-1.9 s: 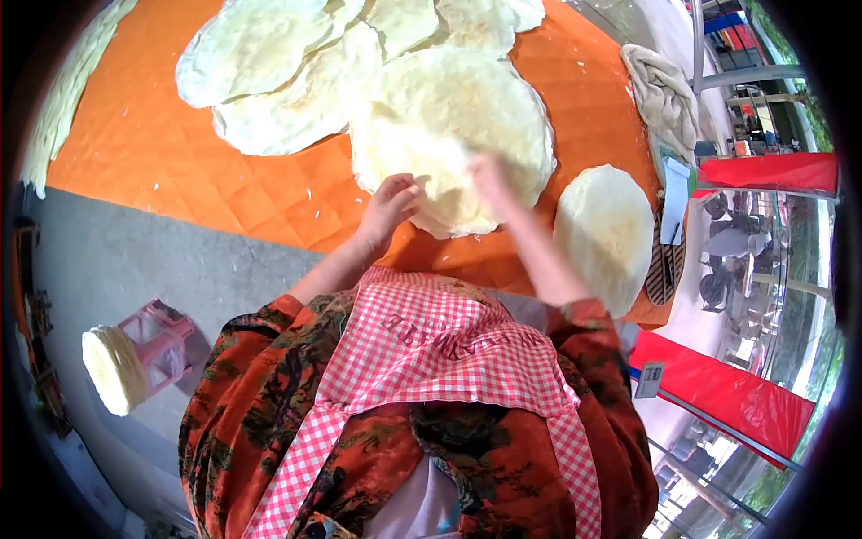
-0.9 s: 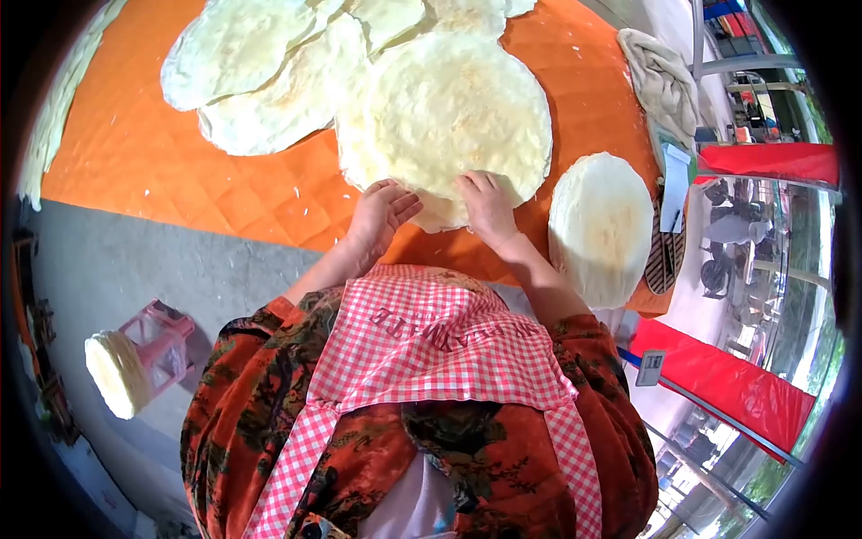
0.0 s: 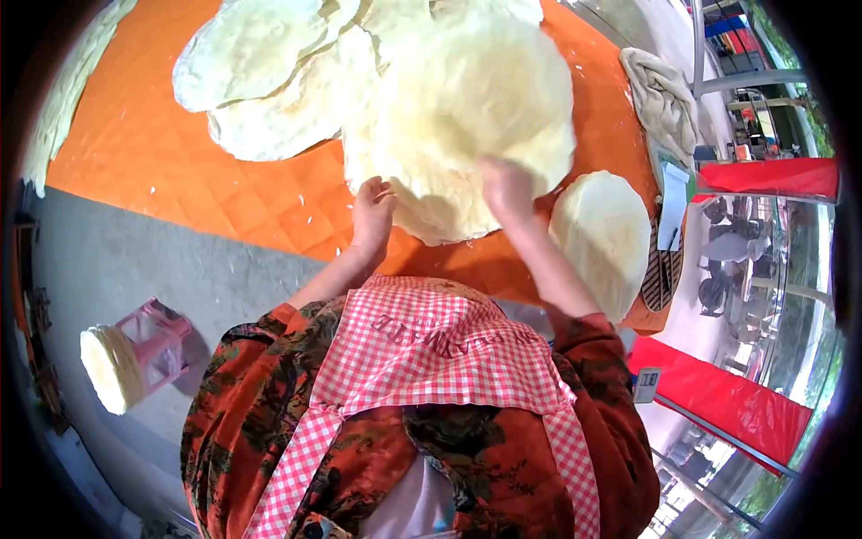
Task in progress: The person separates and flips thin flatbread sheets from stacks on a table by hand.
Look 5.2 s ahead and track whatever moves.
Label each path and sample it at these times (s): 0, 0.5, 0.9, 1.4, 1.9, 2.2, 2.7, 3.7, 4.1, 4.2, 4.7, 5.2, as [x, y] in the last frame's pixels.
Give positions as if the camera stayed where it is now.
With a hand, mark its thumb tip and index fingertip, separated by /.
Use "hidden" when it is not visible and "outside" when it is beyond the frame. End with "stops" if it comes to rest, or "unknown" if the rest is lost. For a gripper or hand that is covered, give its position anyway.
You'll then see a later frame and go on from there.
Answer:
stack of thin flatbreads: [431, 175] [446, 148] [449, 144] [450, 142] [449, 144] [448, 144] [443, 155] [445, 144] [443, 145] [447, 146] [445, 158] [455, 157]
thin flatbread sheet: [482, 101] [465, 127] hidden hidden hidden hidden hidden hidden hidden hidden hidden hidden
thin flatbread sheet: hidden hidden hidden hidden hidden [464, 132] [515, 72] [454, 133] hidden hidden hidden hidden
left hand: [392, 195]/[381, 178] [390, 184]/[388, 176] [410, 190]/[410, 174] [399, 178]/[412, 175] [408, 181]/[408, 172] [420, 183]/[410, 172] [416, 186]/[415, 177] [408, 196]/[409, 184] [404, 186]/[413, 181] [399, 174]/[415, 177] [350, 121]/[383, 133] [405, 164]/[408, 156]
right hand: [493, 172]/[481, 161] [465, 195]/[456, 184] [450, 201]/[457, 185] [450, 197]/[460, 185] [447, 200]/[460, 182] [447, 211]/[464, 173] [584, 82]/[574, 67] [479, 201]/[464, 187] [452, 225]/[449, 196] [467, 209]/[462, 189] [476, 239]/[468, 217] [417, 212]/[445, 166]

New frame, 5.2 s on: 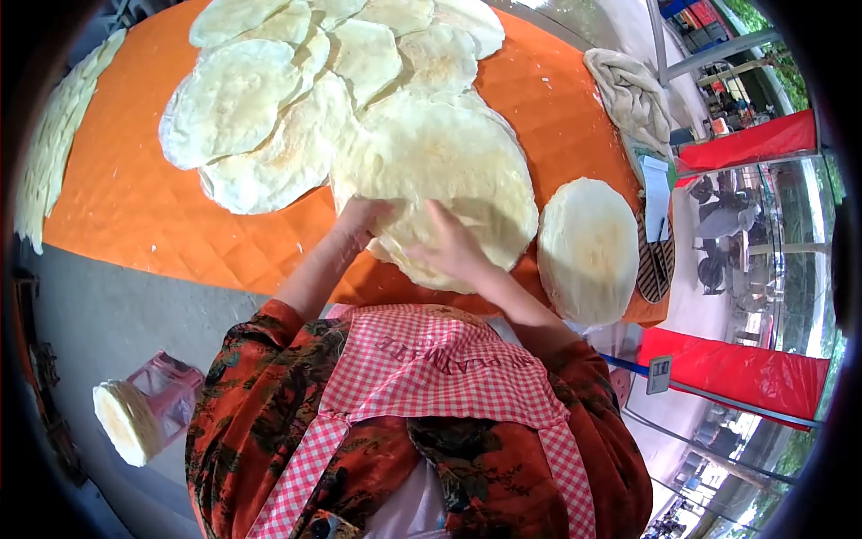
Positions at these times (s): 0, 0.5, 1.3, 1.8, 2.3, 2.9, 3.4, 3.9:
stack of thin flatbreads: [438, 191] [414, 191] [425, 179] stops
thin flatbread sheet: [442, 189] [509, 136] [429, 169] hidden hidden hidden hidden hidden
left hand: [392, 204]/[394, 195] [385, 169]/[415, 182] [374, 221]/[390, 213] [368, 216]/[390, 202] [374, 214]/[389, 211] [367, 215]/[390, 203] [393, 226]/[393, 215] [393, 229]/[397, 221]
right hand: [409, 248]/[429, 201] [518, 110]/[505, 106] [413, 238]/[416, 215] [411, 249]/[411, 222] [447, 197]/[439, 186] [432, 231]/[425, 216] [455, 207]/[443, 194] [444, 228]/[435, 216]

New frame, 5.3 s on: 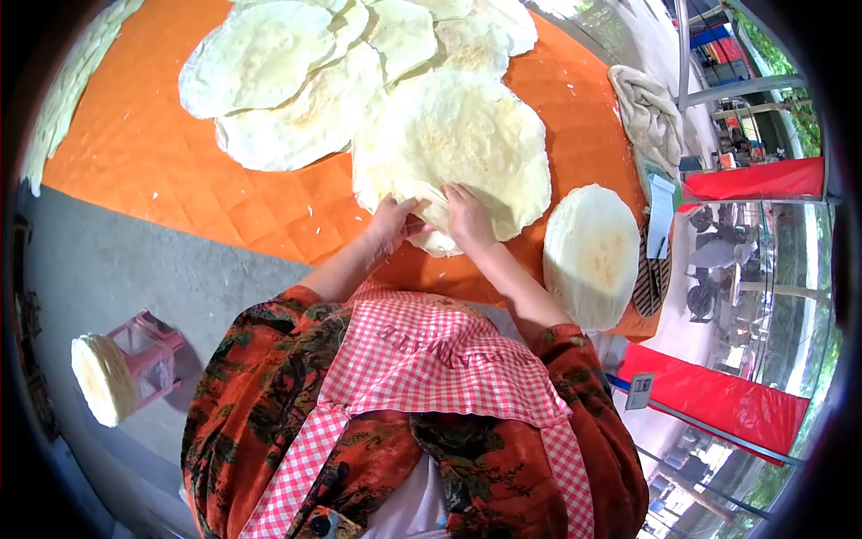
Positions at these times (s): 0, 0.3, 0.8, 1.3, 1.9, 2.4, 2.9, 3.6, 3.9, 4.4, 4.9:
stack of thin flatbreads: [451, 159] [451, 158] [513, 106] [470, 171] [467, 177] [460, 179] [431, 189] [428, 195] [577, 227] [661, 295] [632, 282]
left hand: [417, 200]/[415, 191] [414, 195]/[418, 186] [401, 160]/[407, 152] [390, 183]/[386, 165] [390, 215]/[391, 204] [357, 194]/[376, 186] [333, 198]/[339, 187] [325, 200]/[328, 187] [410, 171]/[416, 155] [588, 232]/[587, 217] [564, 225]/[561, 209]
right hand: [434, 216]/[444, 184] [434, 221]/[439, 190] [598, 116]/[592, 84] [519, 184]/[519, 178] [529, 200]/[518, 196] [491, 236]/[481, 224] [492, 218]/[483, 203] [482, 193]/[477, 181] [598, 234]/[588, 209] [659, 303]/[658, 290] [621, 297]/[622, 297]

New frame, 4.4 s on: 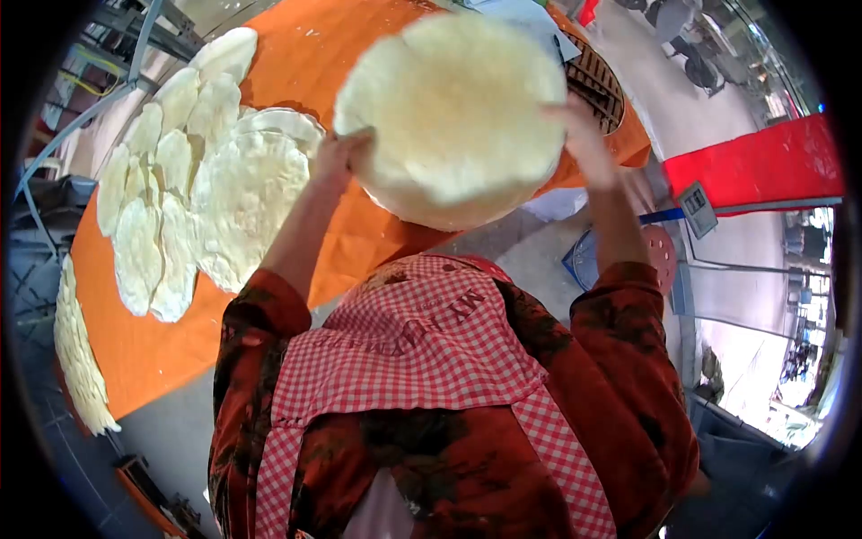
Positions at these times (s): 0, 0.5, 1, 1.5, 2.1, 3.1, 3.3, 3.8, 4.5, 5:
stack of thin flatbreads: [451, 119] [463, 129] [432, 137] [196, 233] stops
stack of thin flatbreads: [253, 199] [253, 199] [253, 199] [253, 207] [267, 210] [261, 204] [262, 202] [267, 197] [255, 204] [268, 205]
thin flatbread sheet: [250, 205] [250, 205] [250, 205] [247, 212] [215, 176] [250, 192] hidden hidden hidden hidden
thin flatbread sheet: hidden hidden hidden hidden hidden hidden [228, 200] [173, 78] [212, 216] hidden
left hand: [360, 141]/[357, 127] [365, 149]/[349, 141] [338, 208]/[317, 193] [232, 304]/[232, 302] [240, 286]/[243, 279] [227, 256]/[237, 249] [243, 259]/[248, 255] [250, 259]/[253, 256] [240, 262]/[246, 253] [234, 272]/[232, 269]
right hand: [539, 113]/[529, 99] [523, 143]/[532, 140] [531, 131]/[541, 117] [267, 269]/[250, 257] [195, 179]/[198, 180] [249, 240]/[250, 231] [244, 187]/[249, 190] [151, 23]/[158, 15] [245, 246]/[236, 241] [187, 163]/[186, 165]

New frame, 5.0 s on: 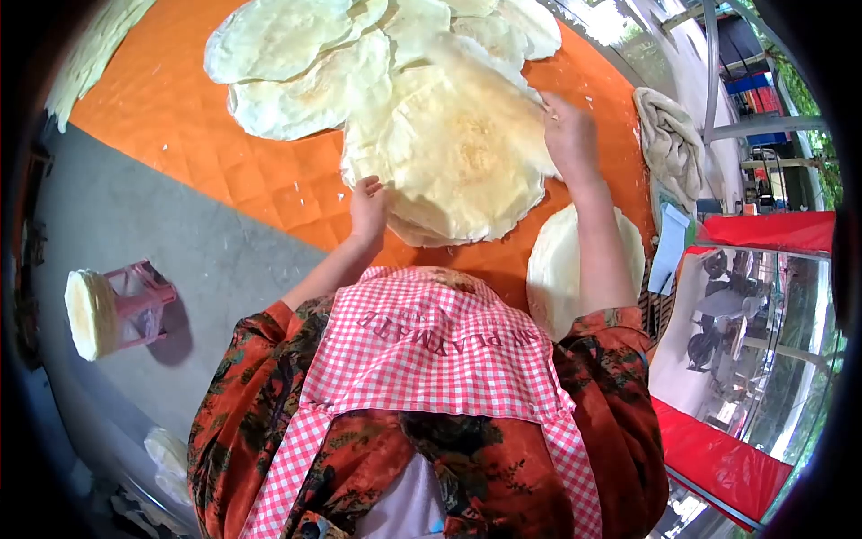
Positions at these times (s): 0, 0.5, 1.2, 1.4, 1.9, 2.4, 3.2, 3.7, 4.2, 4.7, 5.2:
thin flatbread sheet: [492, 101] [467, 140] hidden hidden hidden hidden hidden hidden hidden hidden hidden
left hand: [388, 188]/[380, 179] [406, 197]/[406, 197] [424, 217]/[433, 219] [425, 222]/[433, 223] [434, 219]/[436, 213] [445, 225]/[430, 200] [429, 207]/[419, 197] [429, 206]/[433, 196] stops
right hand: [537, 115]/[528, 109] [488, 187]/[481, 177] [483, 220]/[472, 205] [509, 192]/[495, 175] [481, 229]/[478, 203] [478, 214]/[473, 188] [461, 220]/[465, 192] [481, 197]/[470, 181] [461, 220]/[461, 194] [483, 187]/[474, 174] [450, 220]/[448, 190]

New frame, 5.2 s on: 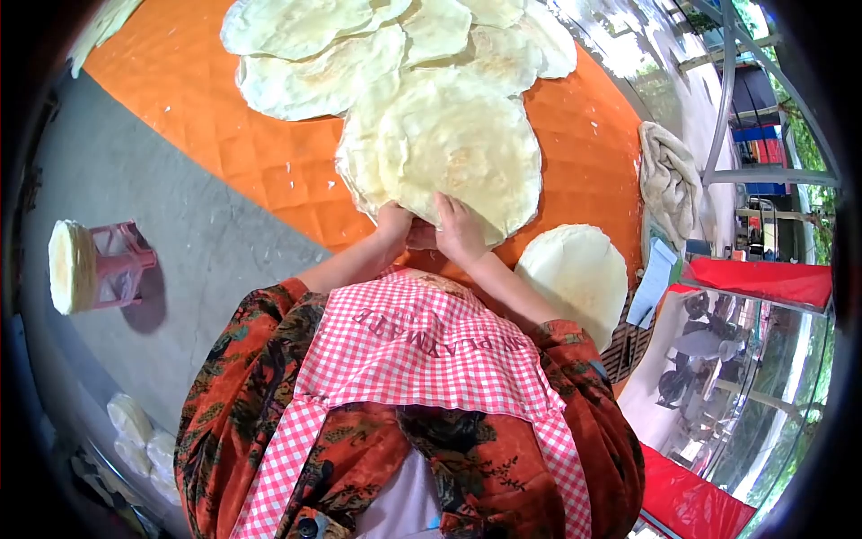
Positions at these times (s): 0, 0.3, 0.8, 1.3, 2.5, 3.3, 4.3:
stack of thin flatbreads: [439, 159] [438, 159] [444, 162] [442, 161] [425, 152] [424, 149] [419, 146]
thin flatbread sheet: [455, 155] [455, 147] [616, 48] [466, 156] hidden hidden hidden
left hand: [418, 208]/[422, 201] [421, 207]/[419, 207] [421, 205]/[417, 207] [420, 207]/[423, 203] [369, 180]/[373, 173] [379, 174]/[386, 167] [361, 168]/[376, 168]
right hand: [437, 224]/[439, 193] [451, 208]/[455, 199] [654, 67]/[652, 62] [471, 218]/[470, 207] [457, 169]/[449, 157] [401, 206]/[418, 169] [384, 191]/[409, 169]

